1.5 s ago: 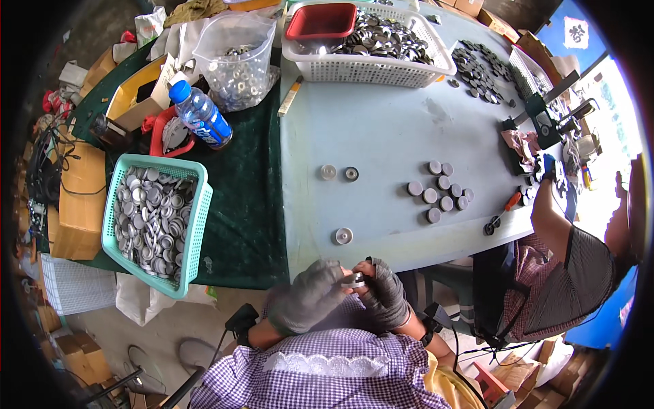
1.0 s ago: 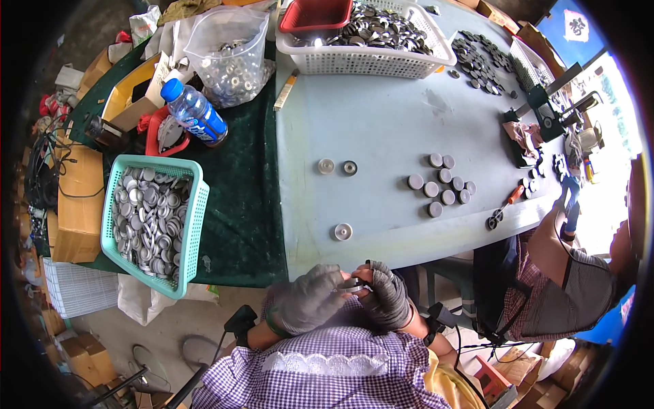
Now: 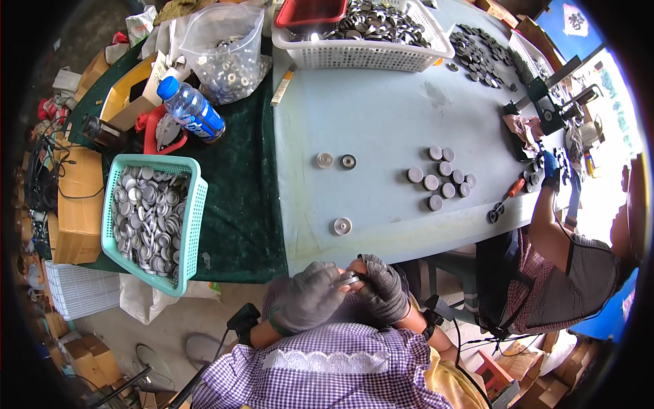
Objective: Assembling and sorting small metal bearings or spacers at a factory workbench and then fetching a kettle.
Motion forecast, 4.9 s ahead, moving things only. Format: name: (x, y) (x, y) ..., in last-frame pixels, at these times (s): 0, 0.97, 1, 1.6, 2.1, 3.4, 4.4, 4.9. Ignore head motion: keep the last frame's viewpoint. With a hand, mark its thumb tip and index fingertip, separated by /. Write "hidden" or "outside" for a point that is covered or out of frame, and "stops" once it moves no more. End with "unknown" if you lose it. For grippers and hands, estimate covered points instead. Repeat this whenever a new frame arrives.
round metal cap piece: (349, 277) (372, 247) (371, 246) hidden hidden hidden hidden hidden
dark metal bearing ring: (347, 162) (347, 162) (347, 162) (350, 161) (347, 192) (348, 253) hidden hidden
grey round cap: (342, 225) (342, 225) (342, 225) (363, 233) (380, 239) (350, 256) (390, 202) (405, 180)
left hand: (351, 291)/(344, 274) (331, 264)/(327, 252) (330, 264)/(327, 252) (341, 169)/(339, 160) (350, 199)/(345, 186) (351, 261)/(350, 249) (203, 234)/(190, 223) (139, 248)/(135, 243)
right hand: (351, 289)/(352, 269) (376, 238)/(378, 219) (373, 241)/(375, 220) (352, 232)/(350, 219) (381, 240)/(381, 234) (356, 257)/(357, 246) (366, 233)/(357, 217) (367, 217)/(363, 206)

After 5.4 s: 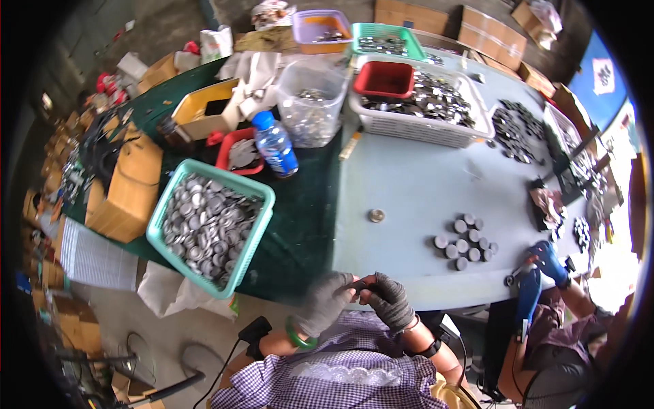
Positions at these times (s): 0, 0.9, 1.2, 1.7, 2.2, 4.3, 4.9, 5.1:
shiny metal bearing ring: (376, 216) (386, 272) (385, 283) (383, 287) (383, 287) hidden hidden hidden
grey round cap: (361, 284) (397, 286) (391, 288) (388, 289) (389, 288) hidden hidden hidden
left hand: (353, 289)/(355, 278) (380, 272)/(385, 266) (376, 281)/(384, 277) (384, 297)/(385, 284) (374, 285)/(386, 286) (333, 282)/(338, 277) (326, 278)/(332, 275) (321, 277)/(328, 276)
right hand: (366, 292)/(364, 281) (399, 292)/(402, 283) (390, 292)/(396, 282) (390, 294)/(397, 279) (386, 295)/(392, 287) (231, 245)/(224, 239) (246, 233)/(235, 227) (247, 224)/(244, 212)

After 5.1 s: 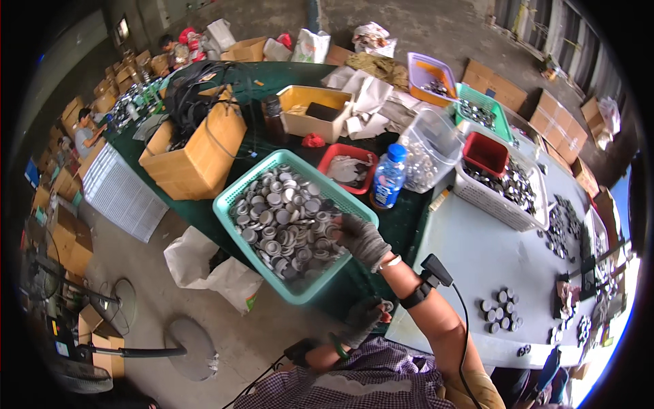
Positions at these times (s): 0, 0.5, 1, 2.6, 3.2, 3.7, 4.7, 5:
shiny metal bearing ring: hidden (406, 314) (428, 316) (438, 339) (439, 341) (450, 336) (449, 331) hidden
grey round cap: (334, 231) (438, 326) hidden (439, 341) (439, 344) (452, 338) (451, 332) hidden
left hand: (384, 305)/(389, 306) (402, 309)/(404, 311) (424, 311)/(428, 313) (436, 348)/(440, 334) (435, 350)/(442, 336) (448, 339)/(449, 330) (444, 335)/(446, 326) (434, 330)/(434, 325)
right hand: (335, 236)/(334, 223) (435, 332)/(440, 320) (428, 350)/(441, 332) (440, 346)/(449, 335) (437, 349)/(446, 338) (449, 341)/(454, 333) (445, 336)/(450, 328) (437, 336)/(441, 328)

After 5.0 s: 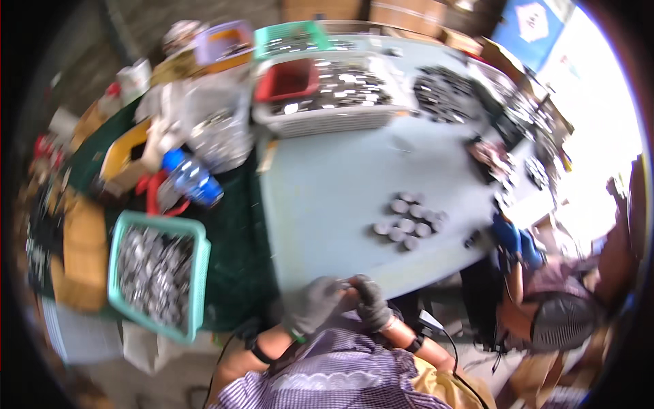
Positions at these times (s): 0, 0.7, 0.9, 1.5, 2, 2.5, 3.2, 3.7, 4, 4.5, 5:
left hand: (342, 288)/(338, 283) (356, 273)/(357, 269) (364, 274)/(363, 269) (372, 264)/(370, 265) (371, 266)/(372, 263) (360, 275)/(362, 267) (353, 275)/(355, 269) (351, 272)/(354, 265) (363, 257)/(360, 251) (401, 262)/(396, 214) (413, 241)/(409, 201)
right hand: (349, 291)/(349, 282) (364, 275)/(365, 267) (367, 276)/(370, 266) (380, 260)/(378, 254) outside outside outside (331, 400)/(317, 393) (373, 292)/(366, 285) (440, 249)/(443, 245) (441, 194)/(441, 194)

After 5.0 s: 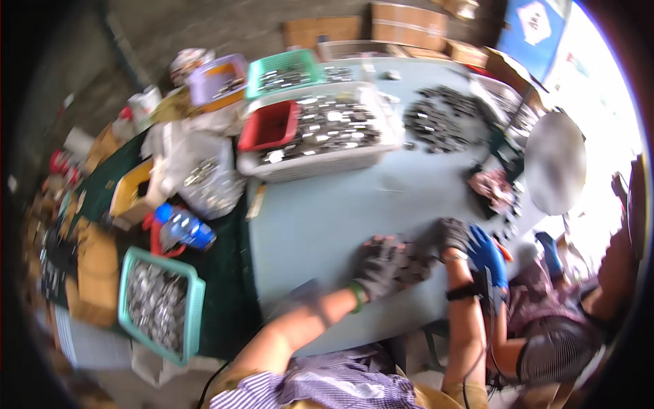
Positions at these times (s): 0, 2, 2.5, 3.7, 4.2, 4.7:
dark metal bearing ring: hidden (333, 290) (320, 333) (314, 344) hidden hidden
grey round cap: hidden (368, 329) (333, 335) (326, 343) hidden hidden
bunch of grey capped discs: (411, 262) (423, 244) stops
left hand: (405, 284)/(401, 244) (336, 287)/(333, 276) (318, 325)/(326, 318) (323, 347)/(319, 337) (311, 328)/(310, 314) (317, 326)/(318, 318)
right hand: (443, 230)/(444, 229) (368, 338)/(369, 329) (335, 339)/(335, 333) (329, 346)/(331, 335) (337, 324)/(336, 320) (373, 264)/(372, 247)

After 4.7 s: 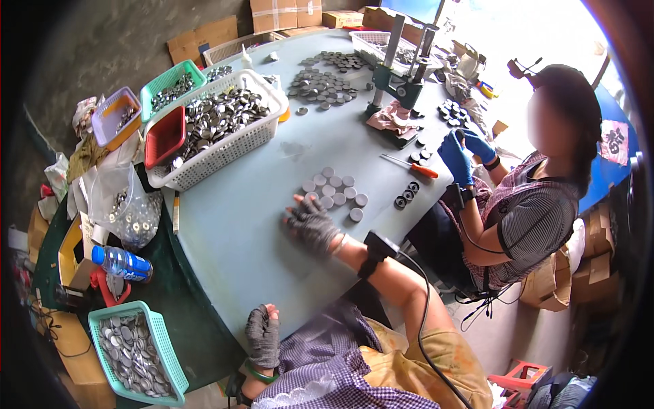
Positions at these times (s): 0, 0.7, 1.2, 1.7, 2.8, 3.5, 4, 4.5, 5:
bunch of grey capped discs: (335, 191) (353, 177) (341, 161) (352, 162) (358, 160) (358, 160) (358, 160) (358, 160) hidden
left hand: (274, 315)/(270, 307) (277, 311)/(274, 304) (279, 310)/(276, 303) (280, 312)/(276, 306) (254, 254)/(238, 235) (248, 249)/(232, 233) (276, 252)/(262, 233) (318, 259)/(317, 236) (450, 257)/(456, 241)
right hand: (295, 233)/(287, 219) (353, 226)/(367, 197) (343, 178)/(361, 154) (309, 178)/(308, 165) (326, 273)/(320, 257) (326, 260)/(325, 248) (332, 257)/(334, 249) (377, 318)/(378, 311) (403, 318)/(396, 314)

